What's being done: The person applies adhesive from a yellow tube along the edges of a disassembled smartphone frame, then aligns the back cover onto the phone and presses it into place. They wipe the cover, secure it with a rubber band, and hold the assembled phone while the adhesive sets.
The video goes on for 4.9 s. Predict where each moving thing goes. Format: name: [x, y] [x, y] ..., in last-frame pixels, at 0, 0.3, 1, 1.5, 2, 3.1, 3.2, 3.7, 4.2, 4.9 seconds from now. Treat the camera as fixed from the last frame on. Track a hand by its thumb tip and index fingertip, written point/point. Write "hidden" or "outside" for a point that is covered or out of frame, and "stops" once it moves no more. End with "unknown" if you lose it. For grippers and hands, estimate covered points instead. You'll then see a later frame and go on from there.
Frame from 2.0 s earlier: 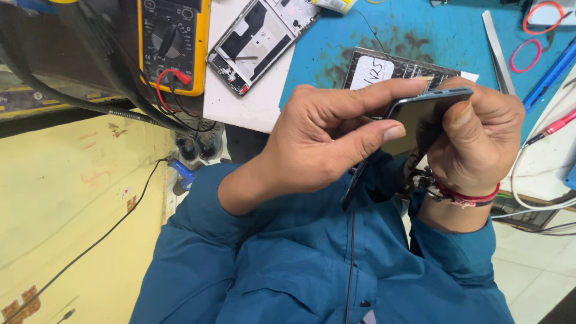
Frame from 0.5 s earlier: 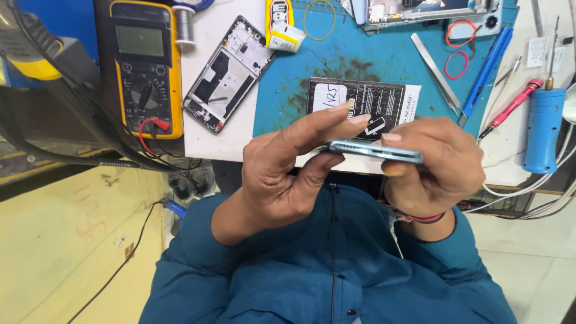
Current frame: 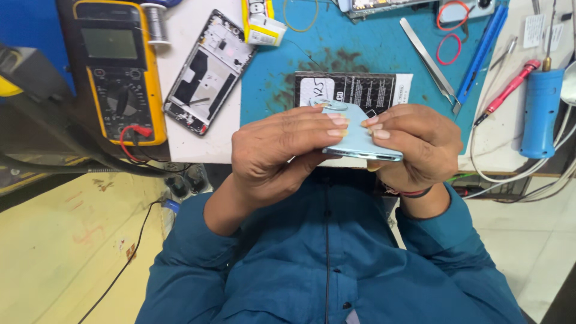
light blue smartphone: [353, 133] [361, 132] [357, 130] [348, 145] [347, 147] [350, 153] [350, 153] [350, 156] [345, 158] [333, 146]
left hand: [331, 151]/[338, 133] [336, 152]/[344, 134] [341, 128]/[344, 92] [332, 131]/[339, 118] [332, 131]/[336, 119] [335, 136]/[336, 126] [336, 135]/[339, 125] [339, 141]/[342, 130] [335, 143]/[337, 130] [323, 138]/[324, 139]
right hand: [359, 160]/[378, 130] [363, 167]/[380, 133] [380, 120]/[385, 105] [371, 118]/[372, 110] [360, 121]/[368, 114] [371, 120]/[368, 121] [372, 120]/[369, 118] [373, 128]/[371, 118] [368, 130]/[368, 119] [439, 88]/[438, 81]

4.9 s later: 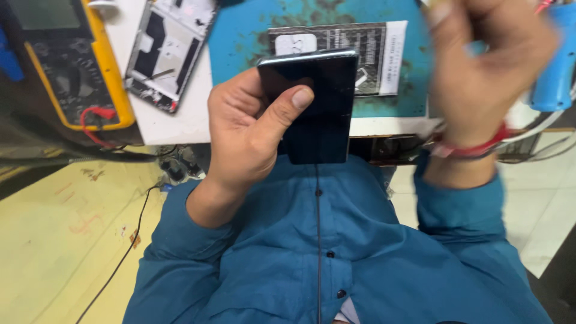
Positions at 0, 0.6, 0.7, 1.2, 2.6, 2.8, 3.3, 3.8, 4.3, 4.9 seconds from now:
light blue smartphone: [315, 106] [299, 125] [300, 124] [302, 131] [326, 77] [329, 59] [341, 55] [301, 57] [313, 72] [321, 91]
pink rubber band: outside outside [473, 15] hidden [390, 92] [395, 84] [399, 88] [392, 92] [375, 121] [371, 128]
left hand: [303, 96]/[305, 99] [276, 87]/[295, 78] [276, 86]/[295, 76] [283, 99]/[300, 86] [336, 108]/[301, 18] [351, 108]/[313, 12] [338, 96]/[329, 5] [337, 74]/outside [331, 92]/[308, 26] [336, 107]/[327, 47]
right hand: [444, 22]/[443, 14] [476, 6]/outside [477, 75]/[487, 72] outside [372, 91]/[383, 76] [378, 79]/[394, 64] [381, 91]/[397, 65] [368, 110]/[395, 54] [342, 159]/[379, 60] [339, 167]/[364, 88]

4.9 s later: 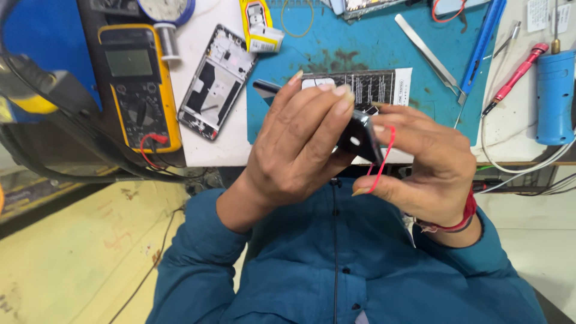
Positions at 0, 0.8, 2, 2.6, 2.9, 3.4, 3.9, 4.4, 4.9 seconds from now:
light blue smartphone: [342, 131] [289, 123] [320, 70] [327, 159] [305, 91] [361, 99] [307, 134] [304, 134] [306, 140]
pink rubber band: [383, 160] [360, 138] [397, 93] [372, 136] [368, 114] [426, 103] [383, 122] [382, 129] [396, 117]
left hand: [354, 142]/[347, 100] [328, 146]/[347, 109] [365, 113]/[332, 37] [340, 180]/[352, 122] [341, 131]/[314, 85] [391, 126]/[349, 68] [346, 143]/[364, 103] [344, 151]/[362, 112] [344, 156]/[365, 123]
right hand: [356, 192]/[376, 128] [353, 176]/[355, 95] [500, 278]/[557, 149] [376, 114]/[351, 96] [414, 184]/[393, 168] [470, 143]/[485, 59] [366, 153]/[385, 89] [368, 155]/[375, 105] [382, 172]/[383, 129]

